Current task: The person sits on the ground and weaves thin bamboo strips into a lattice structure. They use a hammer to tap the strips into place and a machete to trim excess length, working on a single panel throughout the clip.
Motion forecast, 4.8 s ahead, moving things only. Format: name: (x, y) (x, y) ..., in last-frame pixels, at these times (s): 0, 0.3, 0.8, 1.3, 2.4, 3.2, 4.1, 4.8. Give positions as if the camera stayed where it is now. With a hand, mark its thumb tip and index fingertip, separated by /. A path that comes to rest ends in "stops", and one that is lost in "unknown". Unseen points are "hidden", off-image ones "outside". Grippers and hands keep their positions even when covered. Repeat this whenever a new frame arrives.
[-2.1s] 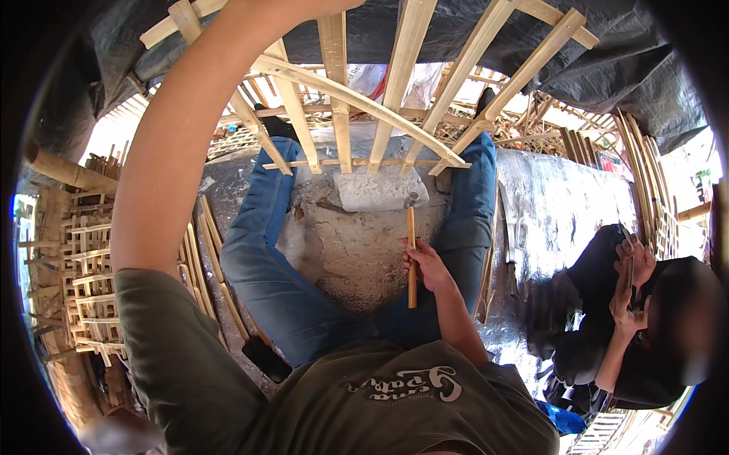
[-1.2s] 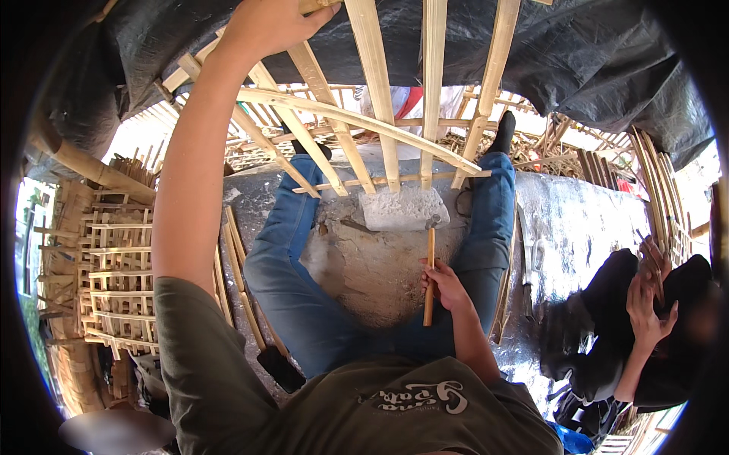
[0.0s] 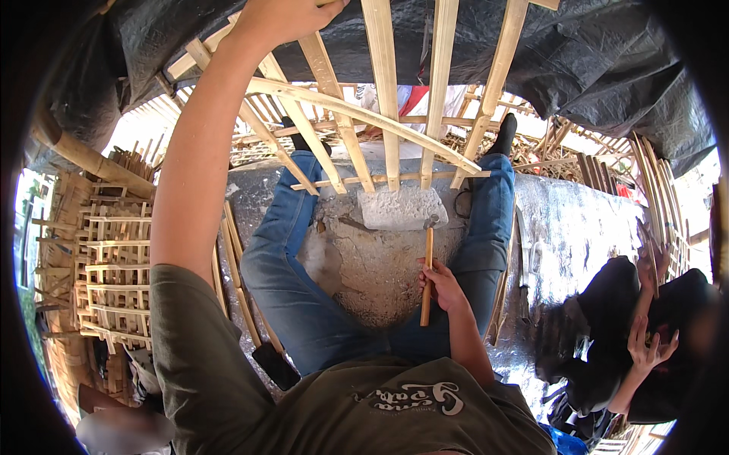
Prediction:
bamboo lattice panel: (364, 111) (363, 112) (364, 112) (365, 115) (354, 118) (363, 120) (351, 118) (366, 168)
wooden-handled hammer: (428, 268) (428, 268) (428, 267) (428, 267) hidden (428, 267) (436, 261) (487, 278)
left hand: outside/(324, 8) (342, 3)/(323, 13) outside/(319, 8) (343, 4)/(324, 14) (328, 6)/(312, 12) (355, 8)/(326, 1) (311, 3)/(274, 11) (291, 89)/(273, 96)

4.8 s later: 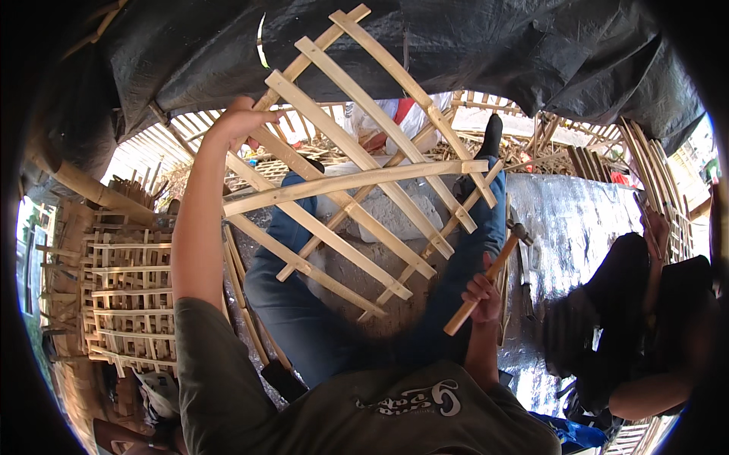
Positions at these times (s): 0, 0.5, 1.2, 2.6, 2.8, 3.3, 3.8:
bamboo lattice panel: (359, 182) (365, 215) (355, 226) stops
wooden-handled hammer: (487, 279) (488, 305) (499, 307) (509, 301) stops
left hand: (282, 111)/(265, 119) (308, 169)/(294, 169) (244, 164)/(238, 163) (230, 323)/(218, 320) (231, 322)/(218, 320) (250, 314)/(243, 323) (249, 316)/(242, 319)
right hand: (493, 283)/(485, 254) (492, 316)/(480, 289) (506, 311)/(494, 287) (521, 290)/(509, 278) (519, 291)/(506, 280) stops

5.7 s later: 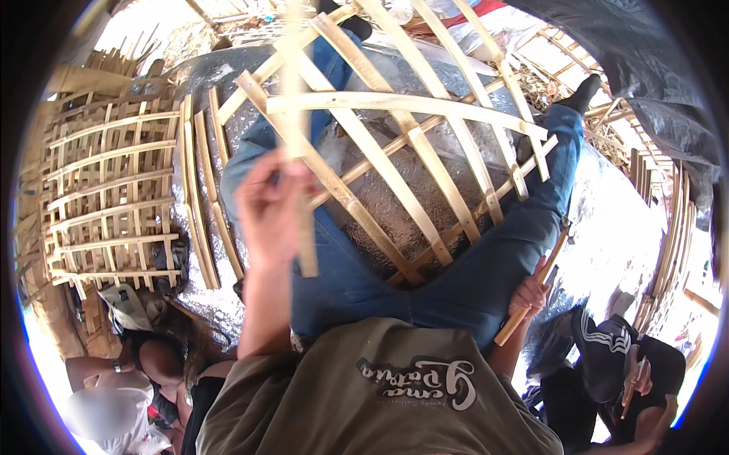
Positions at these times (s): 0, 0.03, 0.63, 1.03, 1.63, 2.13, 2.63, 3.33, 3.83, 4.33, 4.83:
loose bamboo strip: (296, 119) (332, 116) (434, 116) (431, 115) (437, 113) (435, 116) stops
left hand: (287, 162)/(287, 147) (330, 162)/(329, 146) (433, 144)/(434, 142) (441, 150)/(422, 130) (435, 183)/(417, 164) (426, 186)/(411, 175) (424, 181)/(409, 172) (413, 159)/(403, 142) (342, 97)/(336, 117) (432, 142)/(424, 116) (445, 157)/(434, 110)

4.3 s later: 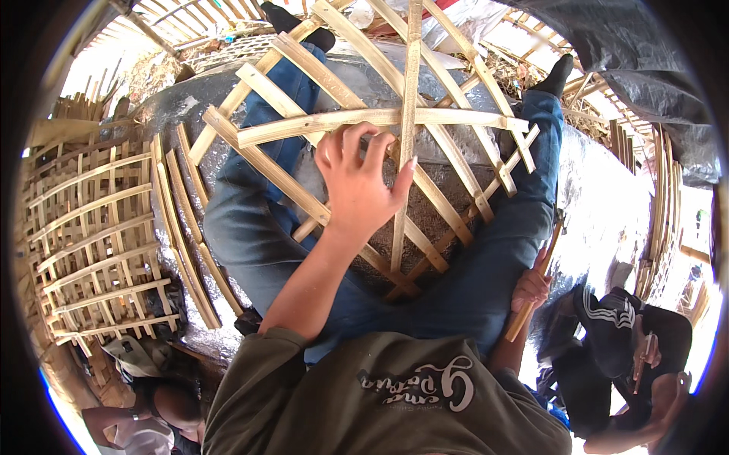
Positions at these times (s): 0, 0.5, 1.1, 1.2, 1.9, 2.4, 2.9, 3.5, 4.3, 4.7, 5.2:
wooden-handled hammer: (539, 276) (537, 277) (538, 277) (537, 277) (548, 286) (529, 302) (525, 287) stops
loose bamboo strip: (408, 131) (408, 131) (408, 131) (408, 131) (409, 126) (400, 116) (432, 150) (448, 171) (458, 190) (465, 194) (476, 183)
machete: hidden hidden hidden hidden (589, 264) (589, 264) (589, 264) (589, 264) (575, 260) (576, 262) (608, 272)
left hand: (405, 160)/(392, 135) (420, 171)/(401, 124) (413, 161)/(383, 138) (416, 163)/(385, 141) (395, 165)/(382, 162) (368, 154)/(361, 154) (405, 171)/(391, 175) (429, 200)/(409, 190) (433, 223)/(429, 197) (427, 234)/(425, 196) (433, 215)/(427, 213)
right hand: (548, 276)/(538, 243) (550, 276)/(540, 244) (547, 276)/(539, 245) (547, 276)/(539, 245) (547, 277)/(535, 249) (516, 292)/(517, 291) (511, 279)/(522, 274) (538, 266)/(551, 264) (533, 263)/(545, 254) (536, 266)/(536, 268) (552, 248)/(555, 259)

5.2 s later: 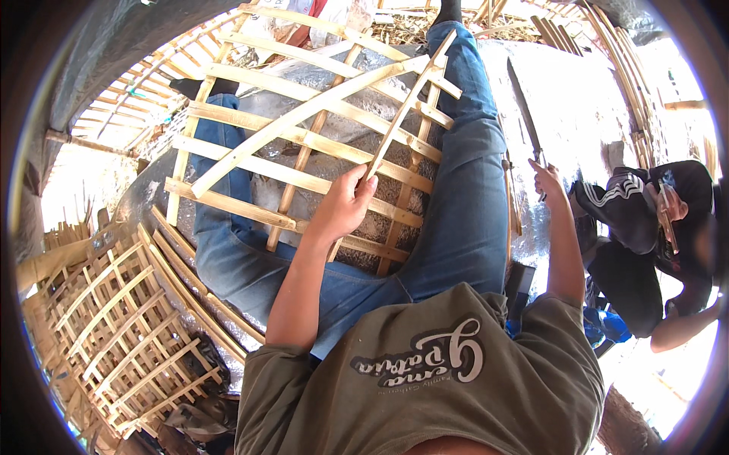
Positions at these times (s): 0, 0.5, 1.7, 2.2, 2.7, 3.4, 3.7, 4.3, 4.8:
loose bamboo strip: (393, 131) (399, 124) (396, 123) (369, 114) (370, 108) (404, 116) (426, 110) (455, 93) (438, 99)
machete: (531, 127) (507, 120) (357, 86) (306, 140) (307, 126) (329, 132) (434, 28) (418, 68) (402, 54)
left hand: (377, 179)/(376, 180) (382, 178)/(379, 181) (378, 190)/(383, 181) (354, 178)/(356, 157) (354, 180)/(352, 154) (382, 185)/(386, 164) (396, 192)/(398, 175) (426, 165)/(428, 136) (413, 169)/(420, 153)
right hand: (529, 160)/(537, 168) (487, 152)/(497, 142) (447, 134)/(454, 119) (430, 150)/(421, 130) (449, 126)/(438, 101) (473, 126)/(468, 109) (526, 86)/(523, 69) (506, 119)/(501, 107) (507, 93)/(507, 81)

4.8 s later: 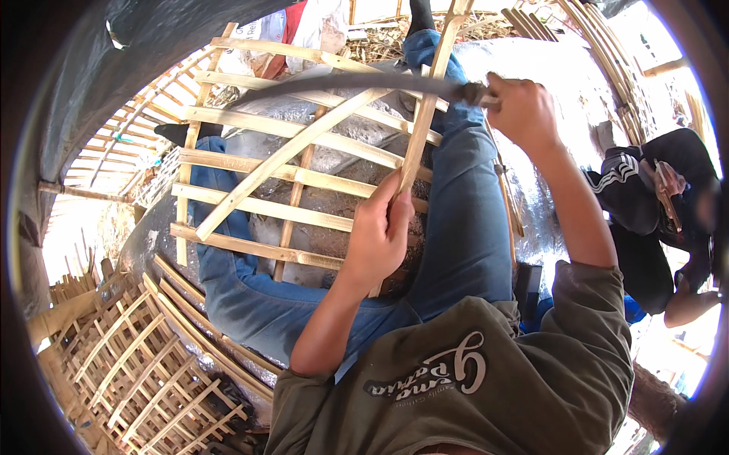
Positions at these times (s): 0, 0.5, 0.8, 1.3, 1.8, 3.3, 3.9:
wooden-handled hammer: (508, 210) (508, 210) (508, 210) (508, 210) (508, 210) (553, 196) (576, 179)
loose bamboo strip: (424, 119) (432, 144) (461, 164) (518, 150) (550, 104) (550, 134) hidden
machete: (382, 81) (554, 88) (554, 153) (544, 186) (558, 180) stops
left hand: (408, 195)/(413, 177) (427, 209)/(426, 184) (468, 208)/(453, 168) (459, 89)/(511, 149) (555, 66)/(548, 82) (611, 47)/(600, 63) (615, 62)/(604, 80)
right hand: (492, 99)/(490, 87) (540, 134)/(550, 134) (532, 193)/(534, 206) (521, 224)/(531, 228) (510, 224)/(521, 220) (544, 215)/(551, 207) (562, 193)/(566, 188)

